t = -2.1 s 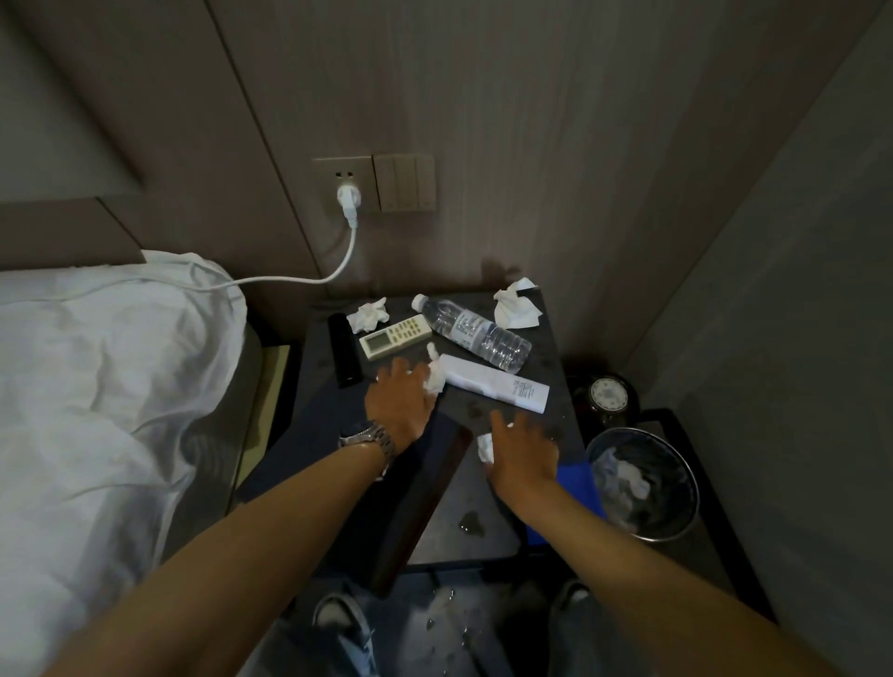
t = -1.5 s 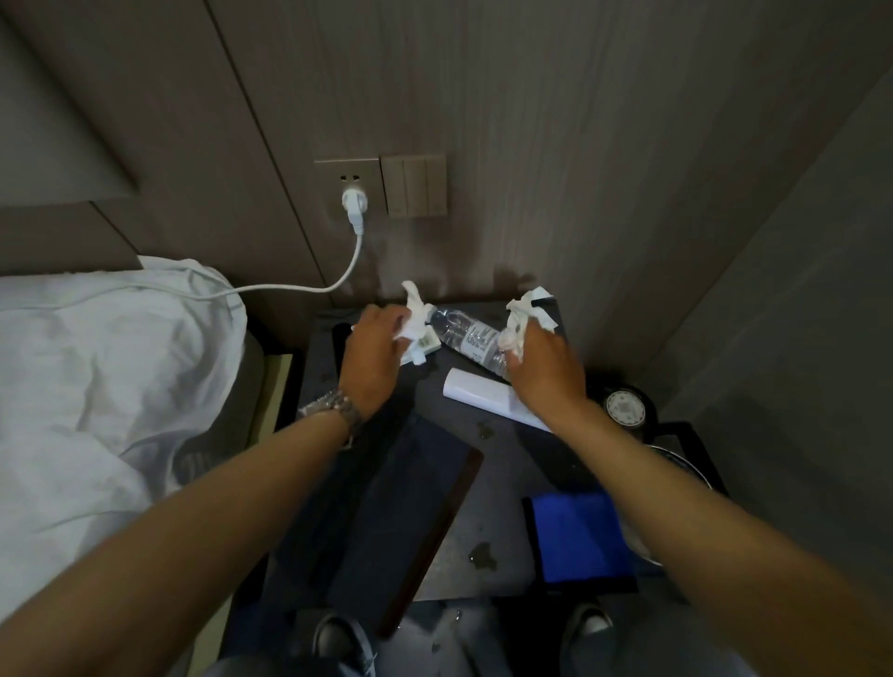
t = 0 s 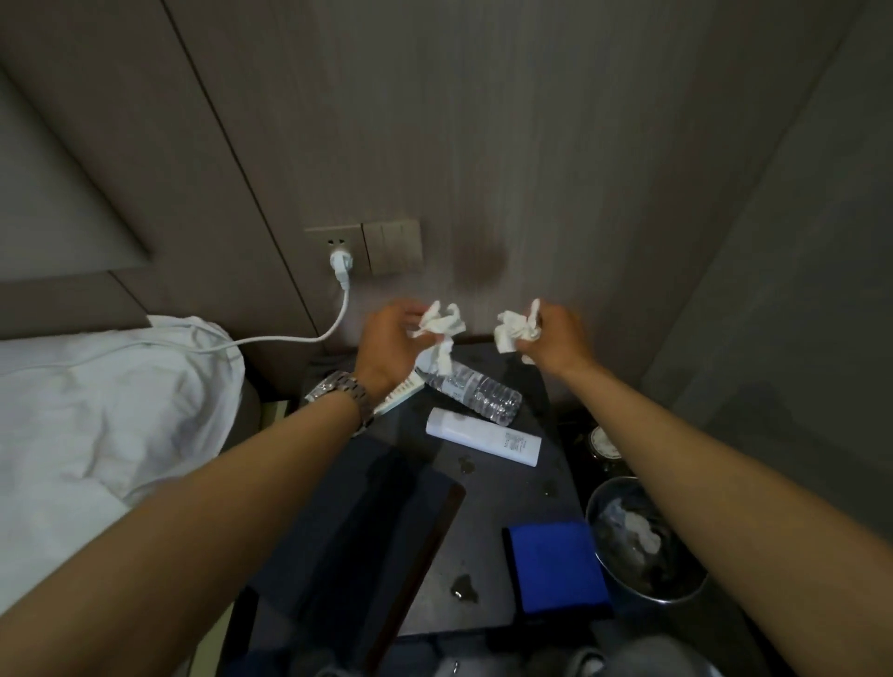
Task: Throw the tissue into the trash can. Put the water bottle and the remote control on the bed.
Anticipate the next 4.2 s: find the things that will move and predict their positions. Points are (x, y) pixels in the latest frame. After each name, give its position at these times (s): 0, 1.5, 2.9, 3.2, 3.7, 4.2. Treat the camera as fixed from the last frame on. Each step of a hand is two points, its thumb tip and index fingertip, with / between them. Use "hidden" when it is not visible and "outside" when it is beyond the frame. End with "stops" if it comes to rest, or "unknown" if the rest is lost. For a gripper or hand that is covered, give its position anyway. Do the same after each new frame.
crumpled white tissue: (442, 339) (647, 525) hidden hidden hidden hidden
crumpled white tissue: (512, 332) (678, 536) hidden hidden hidden hidden
crumpled white tissue: (441, 320) (648, 520) hidden hidden hidden hidden
crumpled white tissue: (523, 325) (670, 535) hidden hidden hidden hidden
clear plastic water bottle: (472, 388) (472, 388) (437, 371) (452, 370) (440, 348) (339, 379)
white remote control: (399, 394) (399, 394) (391, 391) (394, 390) (385, 379) (302, 387)
left hand: (442, 339)/(429, 317) (648, 510)/(641, 512) (379, 404)/(363, 380) (382, 411)/(365, 393) (381, 387)/(361, 376) (280, 351)/(305, 378)
right hand: (516, 342)/(529, 335) (683, 512)/(674, 524) (435, 398)/(452, 363) (454, 391)/(459, 356) (447, 377)/(453, 338) (324, 377)/(338, 358)

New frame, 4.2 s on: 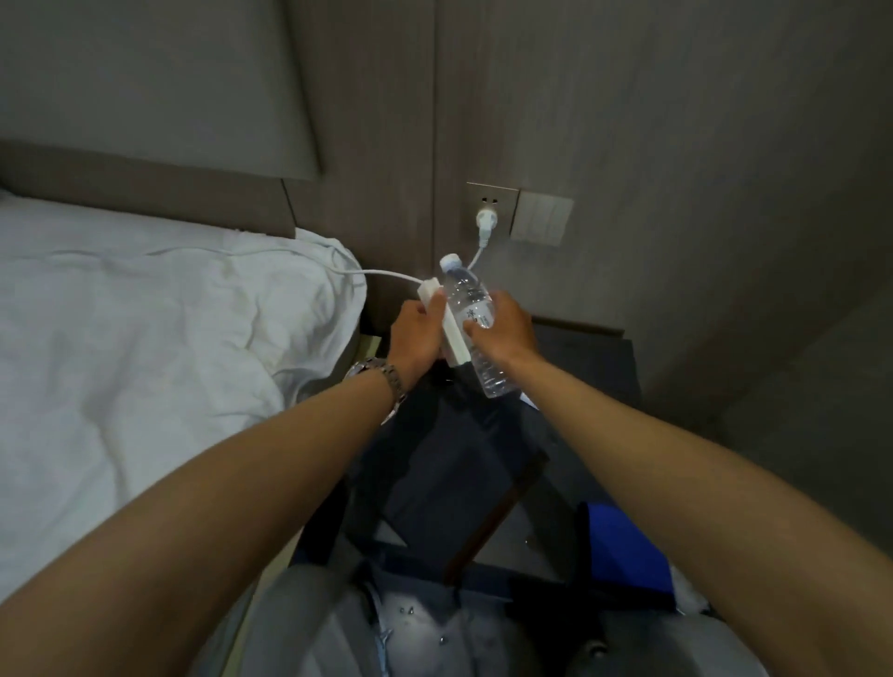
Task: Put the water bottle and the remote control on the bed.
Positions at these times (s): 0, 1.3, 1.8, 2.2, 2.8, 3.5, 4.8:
clear plastic water bottle: (476, 325) (158, 310) (165, 309) stops
white remote control: (445, 322) (119, 299) (121, 307) (123, 314) stops
slim black remote control: (440, 338) (440, 338) (440, 338) (440, 338) (440, 338) (445, 342) (264, 294)
long white box: (529, 401) (529, 401) (529, 401) (529, 401) (529, 401) (571, 410) (291, 317)
left hand: (444, 284)/(445, 316) (123, 299)/(117, 323) (143, 261)/(111, 271) (277, 278)/(281, 280) (466, 365)/(441, 360) (464, 365)/(439, 362) (255, 309)/(254, 306)
right hand: (467, 319)/(480, 306) (158, 301)/(175, 288) (185, 300)/(201, 293) (282, 308)/(279, 315) (529, 389)/(539, 376) (547, 419)/(565, 395) (300, 316)/(284, 316)

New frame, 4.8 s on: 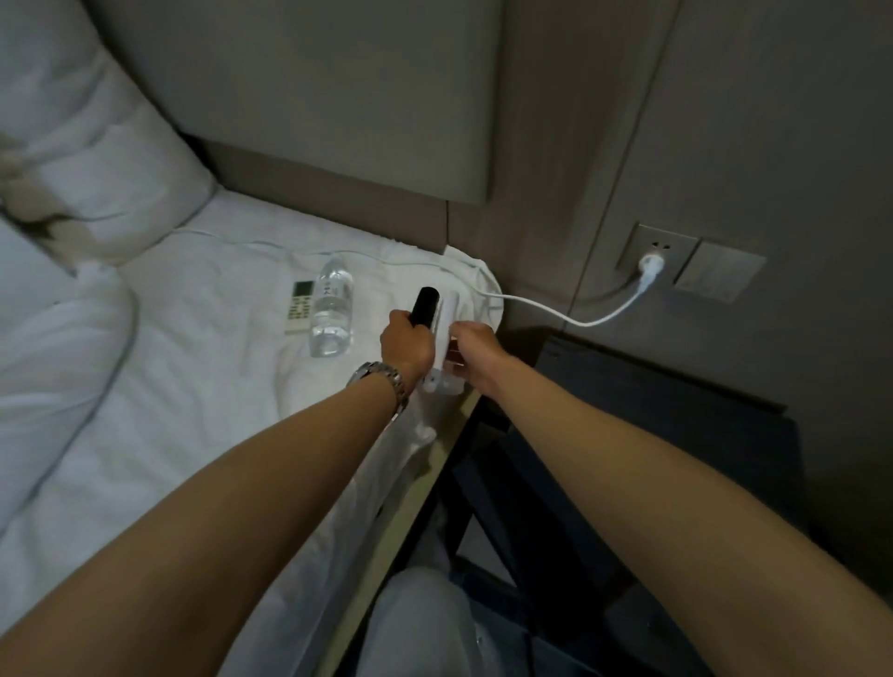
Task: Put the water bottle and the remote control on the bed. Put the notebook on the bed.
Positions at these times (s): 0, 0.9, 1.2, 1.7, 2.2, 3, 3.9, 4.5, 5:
slim black remote control: (423, 310) (368, 290) (369, 284) (359, 309) stops
long white box: (442, 335) (385, 294) (386, 292) (376, 308) stops
dark notebook with brown spine: (537, 523) (537, 523) (537, 523) (537, 523) (544, 497) (548, 502) (632, 433) (640, 460) (646, 418)
left hand: (415, 324)/(412, 320) (372, 309)/(369, 309) (373, 307)/(372, 297) (460, 313)/(465, 303) (531, 451)/(517, 427) (504, 443)/(484, 451) (613, 438)/(628, 448) (646, 468)/(640, 486) (655, 459)/(639, 462)
right hand: (453, 336)/(437, 333) (385, 320)/(376, 316) (378, 314)/(378, 312) (469, 326)/(467, 315) (587, 477)/(592, 455) (584, 572)/(609, 523) (697, 495)/(671, 500) (679, 503)/(664, 499) (661, 425)/(629, 431)

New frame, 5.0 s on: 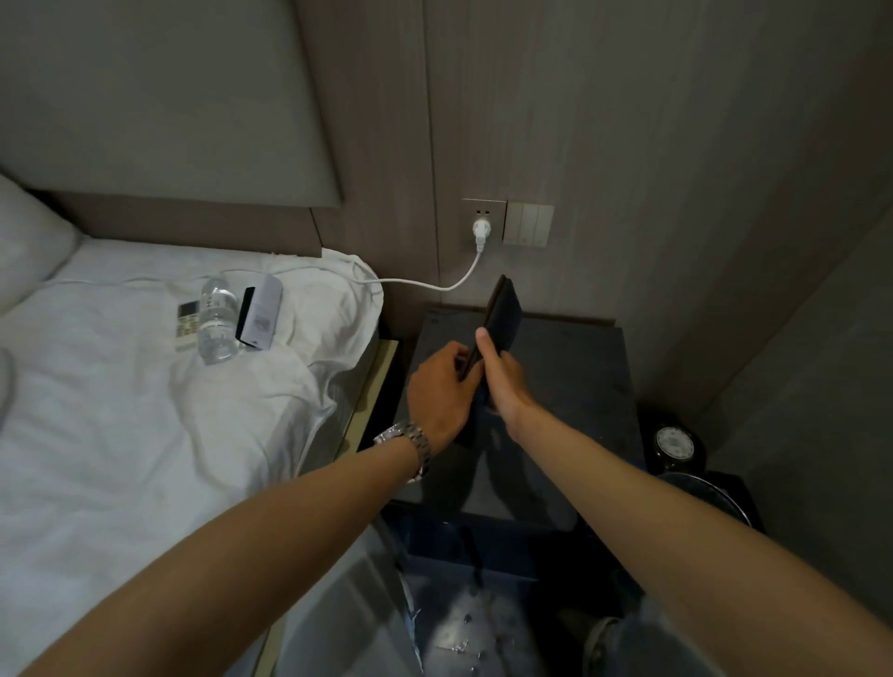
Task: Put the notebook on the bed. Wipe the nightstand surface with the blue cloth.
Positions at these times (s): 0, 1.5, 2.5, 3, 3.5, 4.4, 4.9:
dark notebook with brown spine: (493, 342) (295, 292) (305, 300) stops
blue cloth with black trim: (610, 495) (610, 495) (610, 495) (610, 495) (643, 502) (663, 496) (661, 491)
left hand: (479, 357)/(473, 364) (314, 337)/(322, 319) (415, 373)/(416, 356) (541, 461)/(552, 447) (616, 544)/(630, 517) (644, 515)/(628, 497) (625, 494)/(615, 483)
right hand: (475, 330)/(476, 351) (325, 287)/(330, 287) (442, 365)/(433, 371) (586, 502)/(582, 482) (658, 534)/(655, 511) (640, 495)/(638, 500) (637, 477)/(631, 479)

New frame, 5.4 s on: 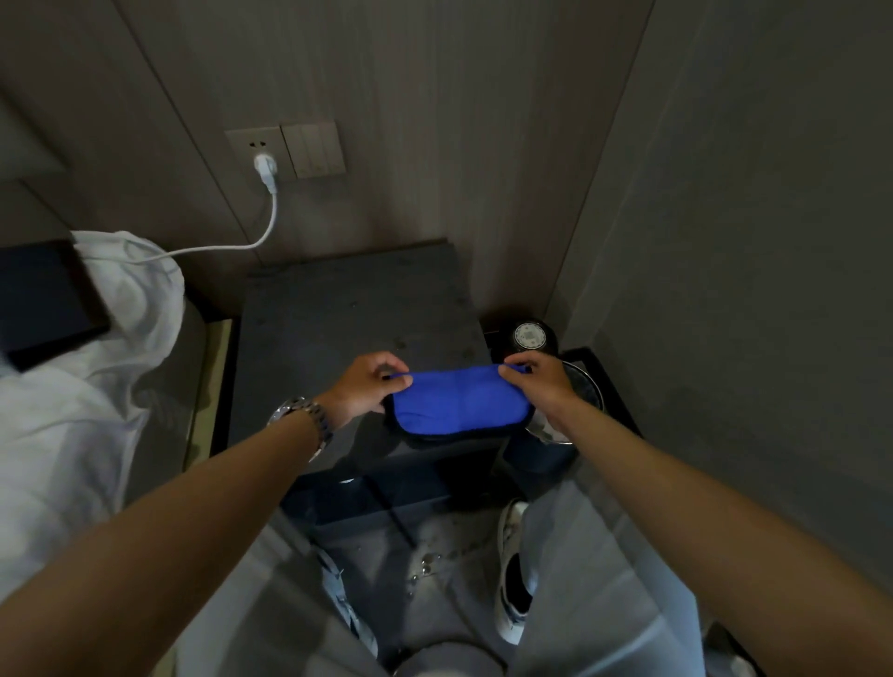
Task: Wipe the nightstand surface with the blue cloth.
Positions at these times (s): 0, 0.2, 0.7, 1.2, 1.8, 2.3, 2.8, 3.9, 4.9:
blue cloth with black trim: (459, 401) (455, 412) (449, 402) (453, 406) (437, 346) (434, 314) (426, 277) (395, 261) (300, 277)
left hand: (410, 380)/(407, 377) (405, 401)/(403, 394) (436, 425)/(435, 417) (390, 388)/(387, 372) (419, 365)/(416, 341) (420, 331)/(408, 306) (419, 299)/(404, 272) (385, 279)/(370, 257) (290, 299)/(274, 278)
right hand: (501, 372)/(504, 365) (504, 385)/(509, 370) (458, 409)/(457, 386) (421, 397)/(470, 369) (425, 340)/(457, 317) (433, 319)/(452, 292) (427, 280)/(440, 255) (391, 267)/(403, 246) (294, 286)/(308, 260)

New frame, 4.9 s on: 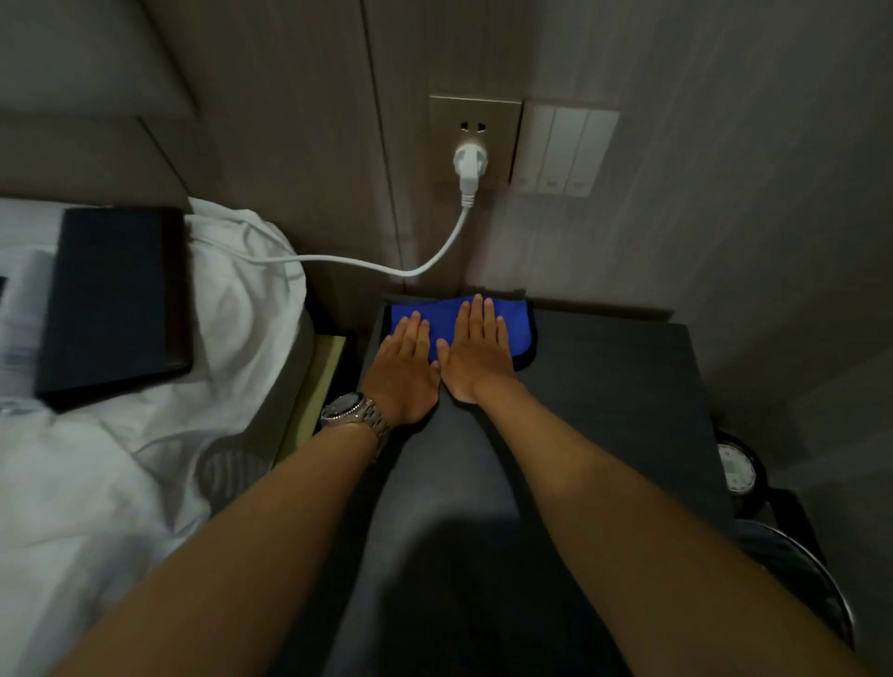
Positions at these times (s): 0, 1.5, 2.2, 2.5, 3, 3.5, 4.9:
blue cloth with black trim: (459, 331) (417, 455) (399, 582) (397, 623) (458, 675) (536, 667) (543, 368)
left hand: (435, 358)/(420, 318) (370, 499)/(359, 445) (347, 651)/(333, 561) outside/(335, 598) outside/(399, 635) outside/(482, 623) (517, 391)/(506, 347)
right hand: (445, 338)/(471, 302) (388, 471)/(425, 419) (369, 597)/(413, 531) (369, 638)/(415, 566) outside/(481, 613) outside/(554, 609) (525, 374)/(556, 336)

